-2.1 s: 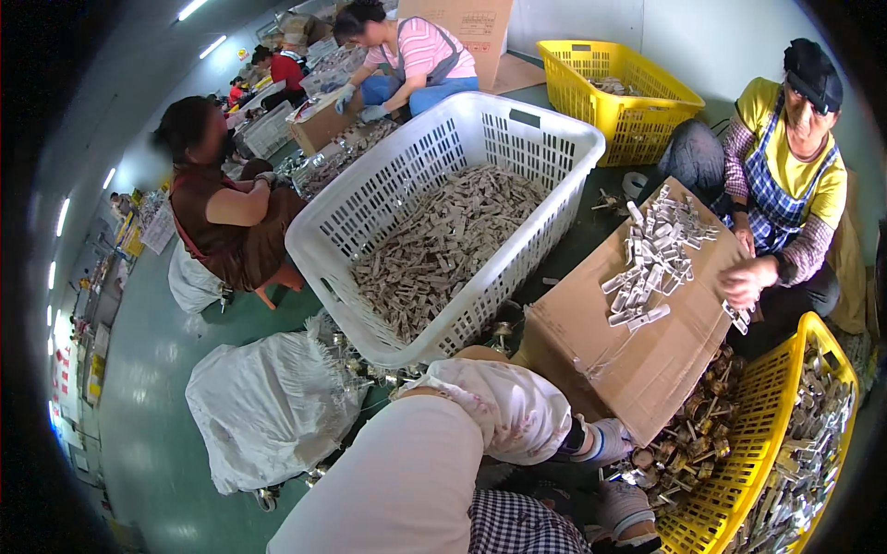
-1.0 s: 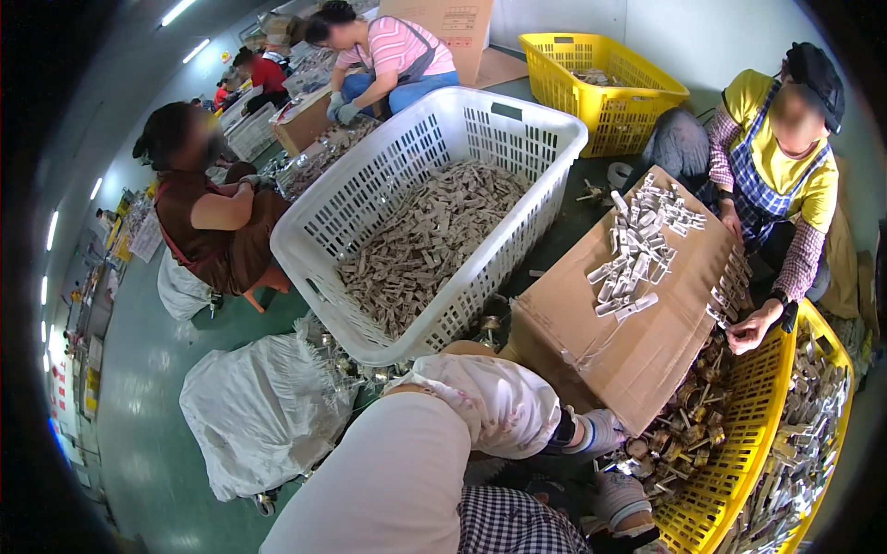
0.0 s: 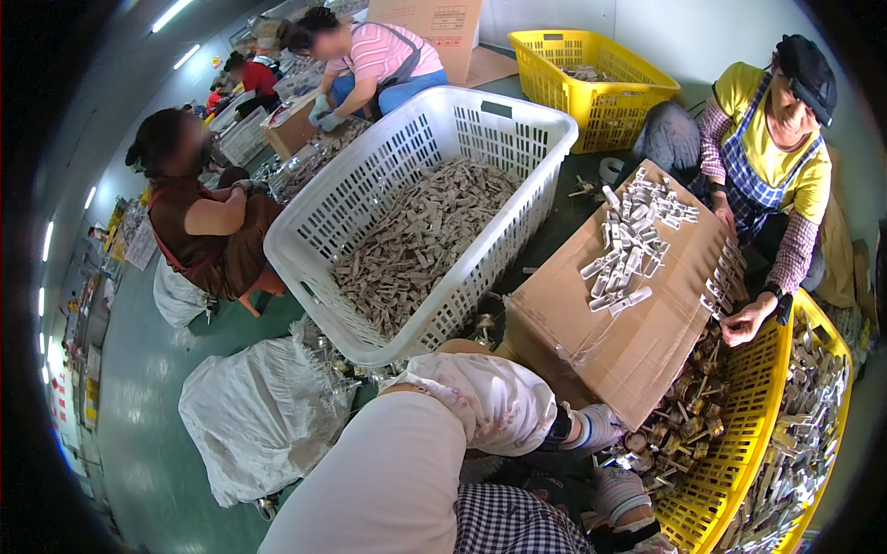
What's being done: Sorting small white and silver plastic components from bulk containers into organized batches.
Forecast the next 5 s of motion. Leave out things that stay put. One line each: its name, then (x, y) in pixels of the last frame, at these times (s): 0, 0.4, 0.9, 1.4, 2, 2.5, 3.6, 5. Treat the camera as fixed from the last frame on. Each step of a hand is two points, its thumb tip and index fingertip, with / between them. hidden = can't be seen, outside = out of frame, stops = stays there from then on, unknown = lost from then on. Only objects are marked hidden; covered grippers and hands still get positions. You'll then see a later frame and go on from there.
left hand: (618, 431)/(625, 424) (615, 431)/(622, 426) (610, 431)/(609, 428) stops

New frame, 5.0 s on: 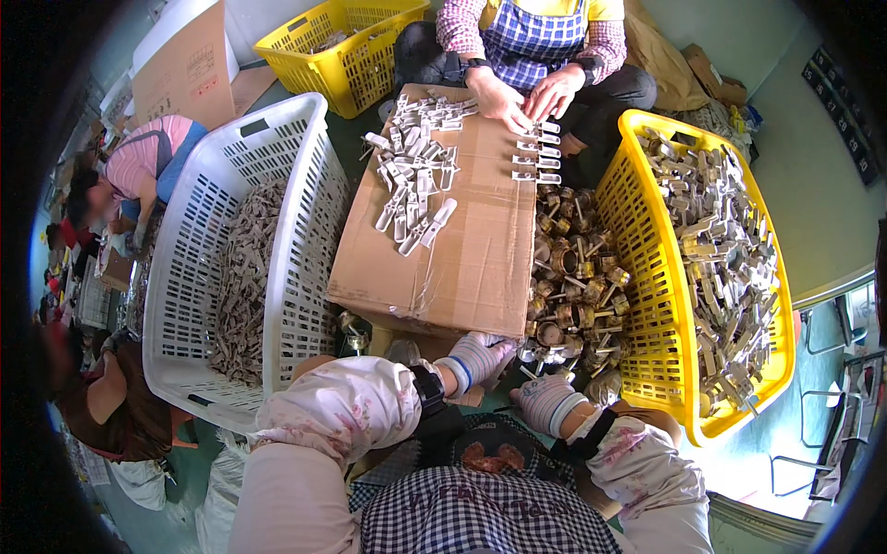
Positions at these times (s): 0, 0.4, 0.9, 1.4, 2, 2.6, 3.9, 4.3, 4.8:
left hand: (506, 344)/(503, 341) (504, 346)/(502, 341) (505, 347)/(503, 341) (502, 343)/(499, 338) (492, 336)/(495, 334) (502, 333)/(503, 333) stops
right hand: (517, 406)/(518, 400) (516, 408)/(518, 401) (518, 406)/(517, 401) (524, 412)/(520, 403) (526, 414)/(526, 404) (531, 415)/(529, 403) (536, 413)/(535, 404) stops

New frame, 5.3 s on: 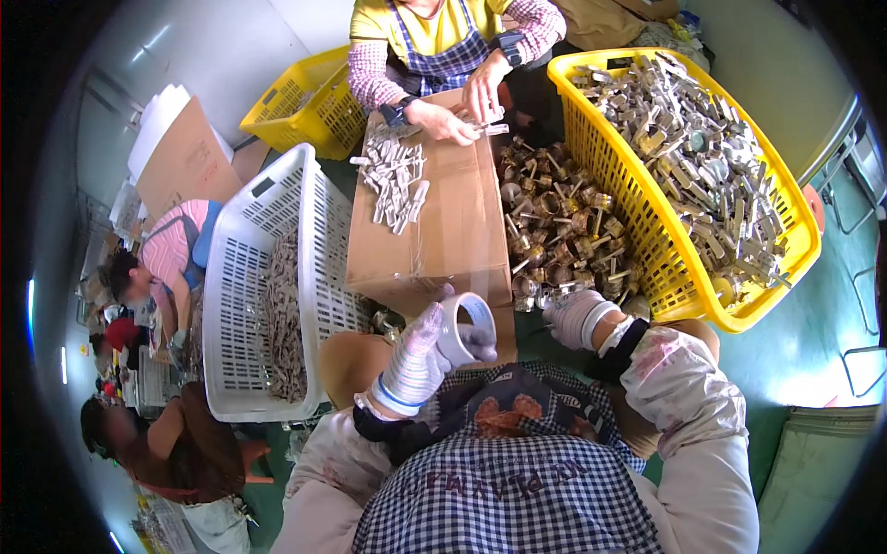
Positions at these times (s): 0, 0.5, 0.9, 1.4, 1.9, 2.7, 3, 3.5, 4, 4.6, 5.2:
roll of clear tape: (467, 330) (496, 356) (472, 364) (468, 363) (455, 353) (444, 355) (449, 357) (490, 368) (498, 369) (499, 366) (499, 343)
left hand: (426, 306)/(465, 298) (484, 328)/(500, 333) (463, 333)/(470, 334) (458, 323)/(465, 331) (442, 315)/(449, 325) (436, 320)/(442, 330) (441, 321)/(447, 333) (482, 334)/(487, 341) (491, 334)/(495, 340) (502, 340)/(500, 339) (505, 332)/(502, 335)

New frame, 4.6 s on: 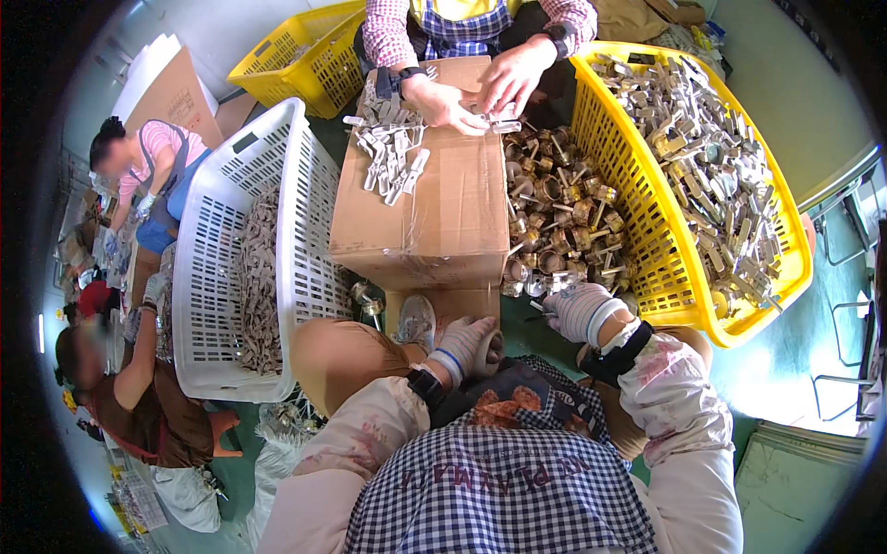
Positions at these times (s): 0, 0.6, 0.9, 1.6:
roll of clear tape: (488, 353) (486, 327) (488, 324) hidden
small metal cutter: (541, 309) (538, 308) (538, 306) (506, 285)
left hand: (495, 326)/(490, 324) (494, 316)/(490, 318) (489, 296)/(486, 300) (487, 284)/(493, 294)
right hand: (549, 319)/(552, 310) (550, 323)/(553, 313) (550, 326)/(553, 317) (517, 283)/(512, 271)

